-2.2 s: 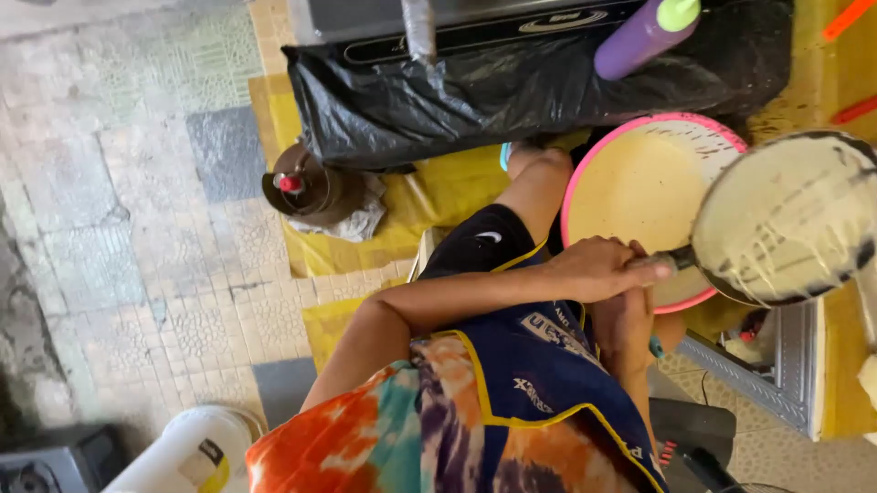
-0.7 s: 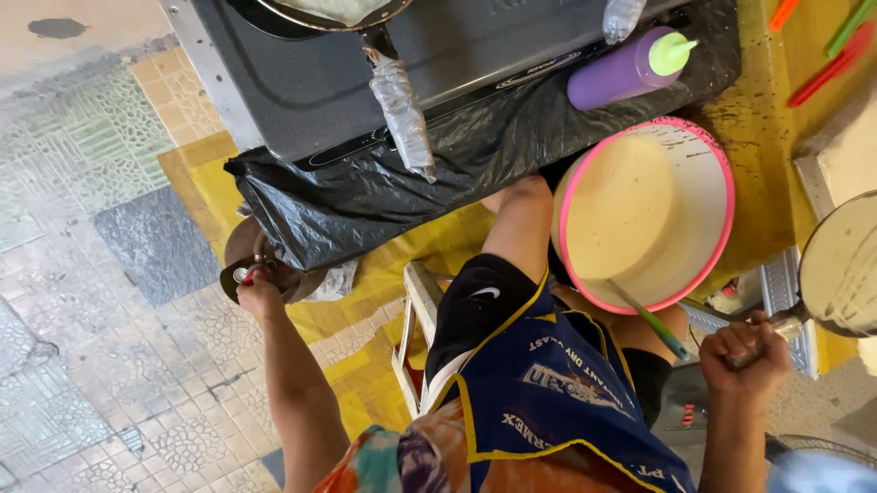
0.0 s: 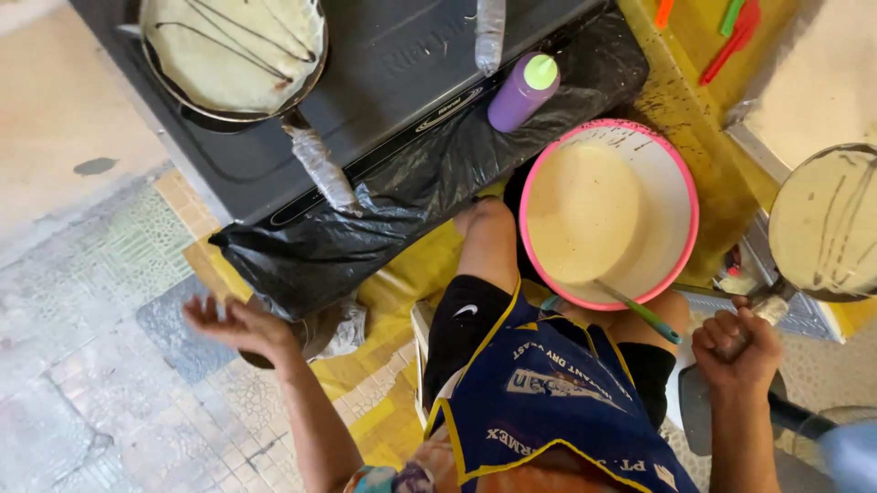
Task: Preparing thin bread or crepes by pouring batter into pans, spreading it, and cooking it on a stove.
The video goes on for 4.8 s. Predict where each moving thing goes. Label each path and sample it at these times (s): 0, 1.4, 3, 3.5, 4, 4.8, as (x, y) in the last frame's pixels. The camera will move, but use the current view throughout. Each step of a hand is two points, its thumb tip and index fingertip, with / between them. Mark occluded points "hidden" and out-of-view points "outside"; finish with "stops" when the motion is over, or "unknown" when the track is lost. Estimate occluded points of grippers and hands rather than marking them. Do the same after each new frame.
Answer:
black frying pan with wrapped handle: (830, 222) (229, 41) (255, 74) stops
black frying pan with wrapped handle: (233, 48) (76, 222) hidden hidden hidden (858, 35)
thin crepe with chocolate lines: (233, 44) (80, 215) outside outside outside outside
left hand: (223, 303)/(183, 307) (268, 410)/(300, 387) (677, 286)/(658, 294) (675, 299)/(644, 306) (711, 293)/(673, 287) (717, 222)/(703, 209)
right hand: (743, 314)/(740, 304) (309, 132)/(324, 138) outside unknown

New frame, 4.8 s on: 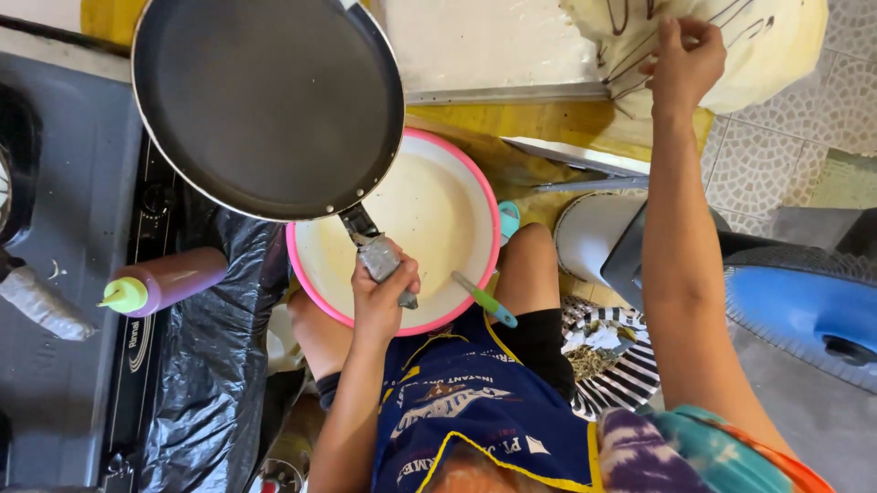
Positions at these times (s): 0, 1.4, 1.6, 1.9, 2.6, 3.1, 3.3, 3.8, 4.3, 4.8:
black frying pan with wrapped handle: (269, 93) outside (164, 376) (360, 317) (185, 321) (62, 371) (167, 283) (485, 260) (625, 389) (335, 280)
purple squeeze bottle with green cap: (167, 281) (177, 270) (250, 285) (388, 284) (316, 243) (254, 246) (232, 248) (183, 250) stops
red plastic spatula: (331, 56) (331, 56) (331, 56) (331, 56) (331, 56) (331, 56) (340, 35) (597, 271) (644, 401) (489, 171)
thin crepe with chocolate lines: (713, 48) hidden hidden (683, 144) stops
left hand: (412, 263)/(395, 255) outside (253, 471)/(270, 486) (366, 401)/(371, 421) (273, 441)/(284, 446) (208, 488)/(235, 482) (254, 424)/(276, 417) (440, 362)/(434, 378) (549, 421)/(527, 430) (352, 416)/(365, 398)
right hand: (670, 17)/(676, 28) (159, 301)/(171, 250) (231, 323)/(231, 252) (397, 316)/(395, 263) (301, 267)/(285, 204) (271, 98)/(284, 110) (336, 41)/(341, 13) (595, 320)/(599, 302) (621, 432)/(629, 424) (497, 207)/(507, 179)

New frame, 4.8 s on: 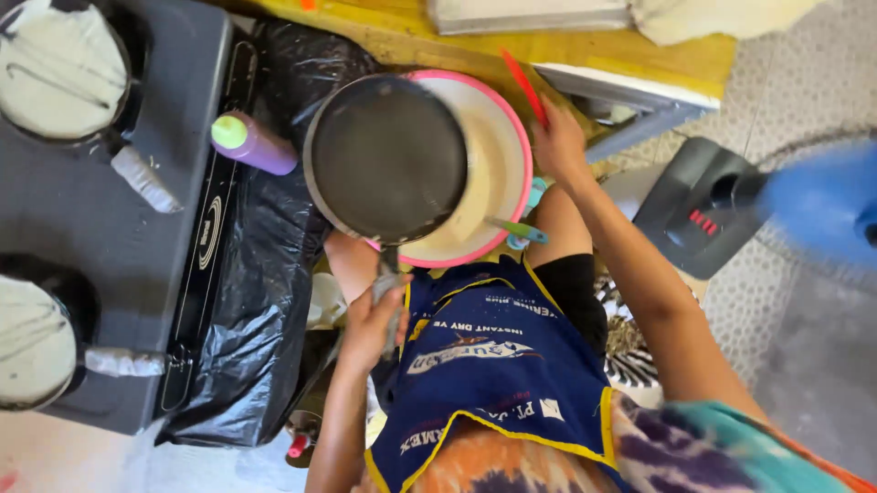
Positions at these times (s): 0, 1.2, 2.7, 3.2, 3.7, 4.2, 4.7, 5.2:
black frying pan with wrapped handle: (386, 159) (410, 176) (447, 158) (479, 158) (462, 152) (442, 149) (437, 178) (430, 164)
ladle with green handle: (514, 229) (531, 179) (492, 145) (539, 126) (535, 170) (569, 151) (494, 215) (489, 234)
red plastic spatula: (525, 88) hidden hidden hidden hidden hidden hidden outside
left hand: (397, 289)/(408, 281) (378, 258)/(353, 272) (421, 220)/(434, 244) (454, 263)/(454, 278) (442, 264)/(443, 278) (430, 259)/(429, 272) (365, 273)/(362, 282) (385, 256)/(377, 261)
right hand: (532, 122)/(541, 96) (609, 190)/(588, 166) (569, 205)/(561, 172) (608, 205)/(608, 169) (613, 237)/(606, 200) (652, 232)/(640, 195) (532, 239)/(544, 231) (503, 255)/(502, 221)

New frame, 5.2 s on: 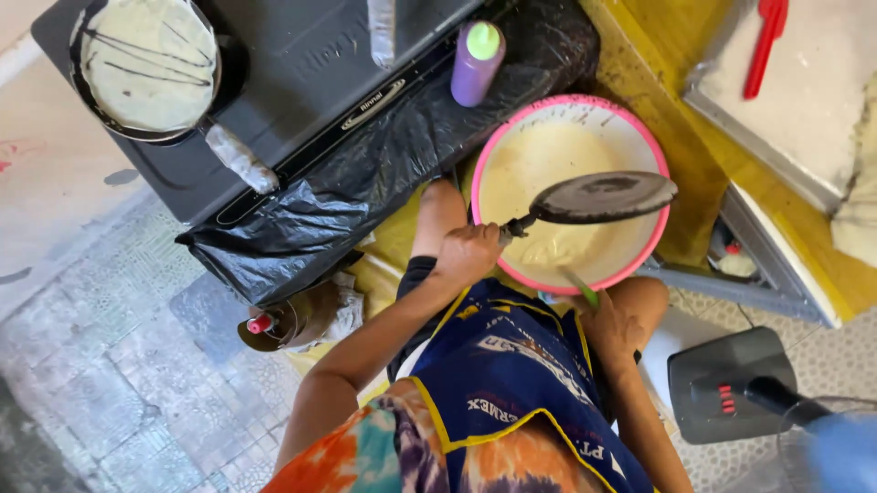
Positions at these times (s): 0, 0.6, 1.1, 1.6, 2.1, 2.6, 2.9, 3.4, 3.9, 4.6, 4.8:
black frying pan with wrapped handle: (603, 197) (596, 102) outside outside outside outside outside hidden hidden hidden hidden
black frying pan with wrapped handle: hidden outside outside outside outside (537, 9) (303, 88) (488, 167) (612, 222) (321, 99) (246, 124)
purple squeeze bottle with green cap: (477, 63) (477, 63) (477, 63) (477, 63) (477, 63) (477, 63) (477, 63) (609, 160) (668, 307) (513, 94) (454, 69)
ladle with green handle: (575, 282) (585, 291) (594, 298) (594, 298) (594, 298) (594, 298) (594, 298) (594, 298) (594, 298) (594, 298) (599, 291)
left hand: (501, 239)/(491, 239) (517, 208)/(508, 231) outside/(401, 4) outside/(343, 44) (440, 186)/(417, 196) (592, 250)/(566, 211) (387, 266)/(377, 262) (460, 272)/(439, 287) (546, 295)/(526, 304) (384, 273)/(378, 284) (353, 289)/(350, 290)
right hand: (587, 311)/(603, 283) outside (715, 107)/(673, 56) (867, 290)/outside outside (602, 203)/(556, 208) (480, 126)/(527, 89) (578, 157)/(616, 110) (647, 303)/(669, 296) (488, 114)/(536, 67) (430, 94)/(471, 45)

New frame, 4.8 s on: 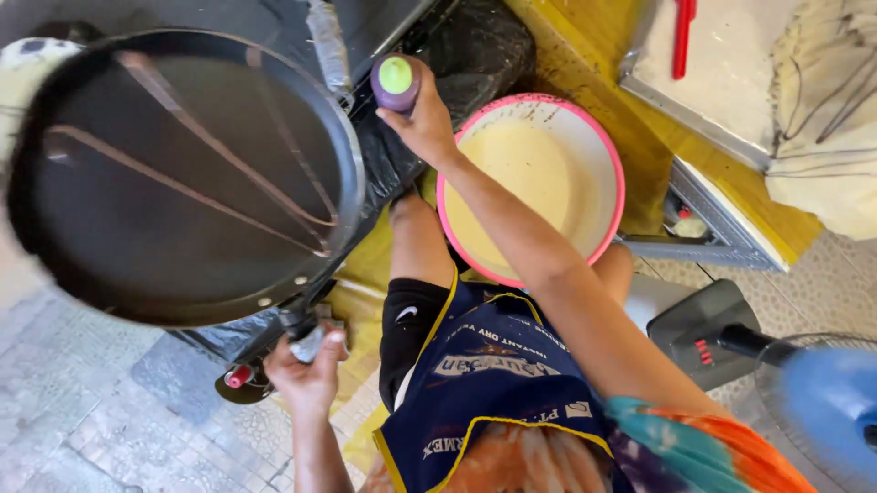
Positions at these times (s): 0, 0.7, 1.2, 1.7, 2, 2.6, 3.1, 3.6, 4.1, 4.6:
black frying pan with wrapped handle: (185, 178) (510, 200) (522, 173) (505, 147) (519, 155) (571, 205) (588, 199) (592, 187) (552, 187) (555, 202)
ladle with green handle: (574, 276) (588, 241) (627, 241) (631, 184) (626, 179) (635, 205) (676, 199) (663, 204) (577, 257) (565, 269)
left hand: (335, 329)/(331, 331) (463, 276)/(435, 285) (474, 234)/(448, 253) (470, 216)/(462, 239) (483, 248)/(488, 269) (535, 247)/(517, 268) (530, 288)/(520, 300) (531, 284)/(518, 294) (456, 258)/(454, 258) (472, 251)/(470, 250)
right hand: (376, 113)/(409, 58) (619, 260)/(620, 256) (692, 289)/(690, 257) (694, 254)/(694, 224) (689, 248)/(692, 221) (675, 277)/(692, 247) (704, 284)/(729, 255) (707, 291)/(724, 255) (607, 280)/(610, 269) (579, 285)/(584, 270)

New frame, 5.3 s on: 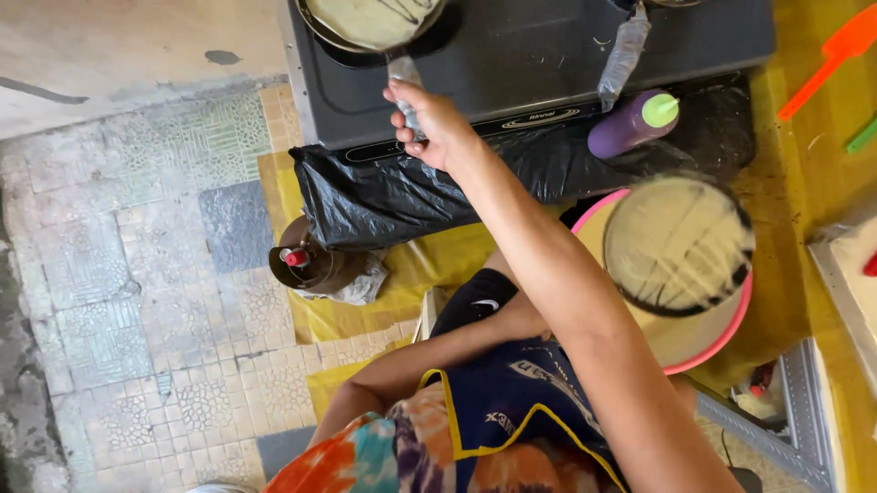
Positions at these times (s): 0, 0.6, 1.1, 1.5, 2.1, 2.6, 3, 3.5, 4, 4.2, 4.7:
black frying pan with wrapped handle: (373, 16) (700, 139) outside outside (735, 145) (442, 120) (577, 214) (684, 329) (651, 215) (535, 111) (615, 182)
black frying pan with wrapped handle: (678, 245) (378, 0) (375, 12) stops
purple squeeze bottle with green cap: (632, 125) (632, 125) (632, 125) (632, 125) (632, 127) (631, 130) (715, 227) (722, 434) (791, 311) (690, 157) hidden
left hand: (560, 300)/(559, 311) (380, 98)/(394, 121) (434, 155)/(432, 161) unknown
right hand: (391, 83)/(385, 96) (723, 336)/(681, 309) (843, 484)/(874, 490) outside (758, 339)/(701, 312) (582, 151)/(670, 122) (690, 211)/(749, 201) (698, 407)/(722, 399) (774, 291)/(809, 285) (659, 159)/(721, 150) (867, 250)/(870, 247)

